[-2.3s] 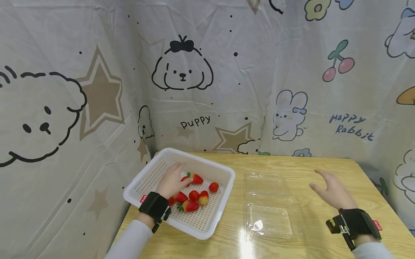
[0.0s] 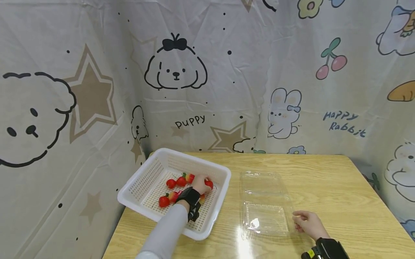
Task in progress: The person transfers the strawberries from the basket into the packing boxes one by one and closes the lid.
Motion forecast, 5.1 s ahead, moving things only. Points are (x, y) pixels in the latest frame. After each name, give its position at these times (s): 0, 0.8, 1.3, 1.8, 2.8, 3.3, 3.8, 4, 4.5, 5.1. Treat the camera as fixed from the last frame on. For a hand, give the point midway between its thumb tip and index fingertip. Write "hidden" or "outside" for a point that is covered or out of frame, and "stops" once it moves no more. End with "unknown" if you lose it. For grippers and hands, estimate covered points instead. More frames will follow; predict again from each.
small red strawberry: (209, 184) (222, 154) (255, 168) (261, 196) (263, 212) stops
left hand: (207, 182) (219, 154) (250, 167) (256, 195) (256, 211) (256, 206) (247, 166) (232, 154) (202, 170) (200, 194)

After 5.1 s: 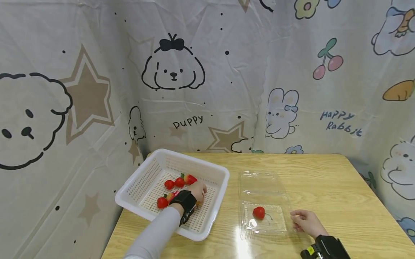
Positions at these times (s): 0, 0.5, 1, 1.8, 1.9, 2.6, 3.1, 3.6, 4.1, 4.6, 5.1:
red and yellow strawberry with thin stem: (201, 195) (203, 193) (201, 187) (230, 155) (237, 156) (271, 190) (273, 212) (269, 218) (269, 218) (268, 218) (265, 217)
left hand: (199, 195) (198, 197) (199, 190) (229, 155) (237, 154) (268, 187) (268, 208) (263, 216) (262, 217) (266, 214) (262, 178)

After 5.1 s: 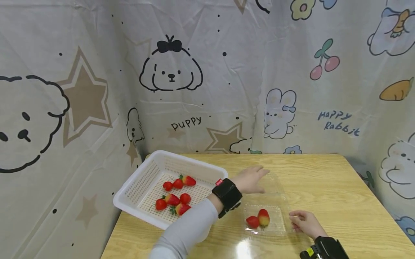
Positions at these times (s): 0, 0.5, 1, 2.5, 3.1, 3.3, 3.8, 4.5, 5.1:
large strawberry with green leaves: (189, 181) (189, 181) (189, 181) (192, 181) (201, 155) (212, 146) (250, 155) (270, 199) (262, 209)
left hand: (261, 179) (230, 143) (200, 160) (190, 179) (199, 155) (210, 146) (246, 155) (261, 197) (252, 208)

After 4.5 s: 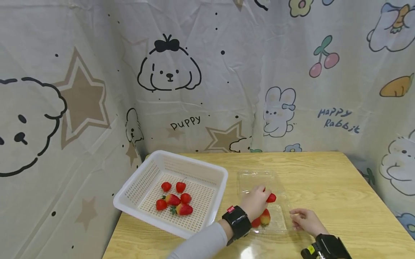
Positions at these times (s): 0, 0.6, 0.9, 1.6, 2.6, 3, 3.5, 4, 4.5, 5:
large strawberry with green leaves: (270, 198) (262, 209) (262, 209) (261, 209) (256, 206) stops
small red strawberry: (181, 187) (181, 187) (181, 187) (181, 187) (181, 187) (181, 187) (181, 187) (183, 188) (184, 176) (207, 154)
left hand: (261, 196) (252, 207) (253, 207) (253, 207) (214, 145) (189, 157) (180, 178) (179, 184) (182, 176) (206, 152)

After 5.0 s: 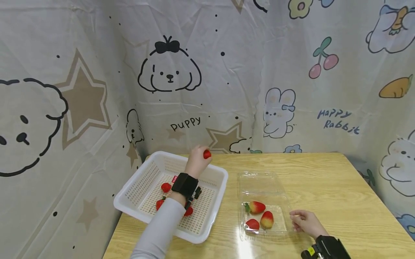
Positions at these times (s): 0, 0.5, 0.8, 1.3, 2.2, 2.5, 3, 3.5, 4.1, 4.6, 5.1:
small red strawberry: (207, 154) (247, 171) (267, 196) (271, 220) (265, 222) stops
left hand: (206, 153) (246, 168) (265, 193) (265, 219) (257, 221) (258, 220) (259, 197) (226, 161) (178, 159) (167, 180) (165, 185)

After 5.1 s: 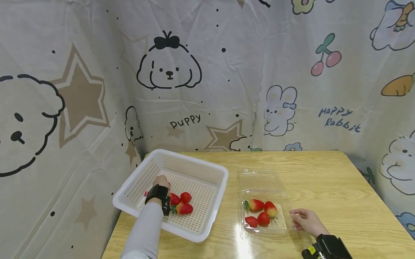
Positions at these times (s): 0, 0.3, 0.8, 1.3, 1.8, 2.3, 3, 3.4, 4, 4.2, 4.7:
small red strawberry: (169, 186) (169, 186) (174, 157) (210, 147) (250, 166) (266, 197) hidden hidden (267, 211) (264, 212) (264, 212)
left hand: (165, 183) (165, 182) (172, 157) (208, 145) (245, 164) (260, 194) (258, 207) (258, 209) (260, 204) (262, 192) (244, 152)

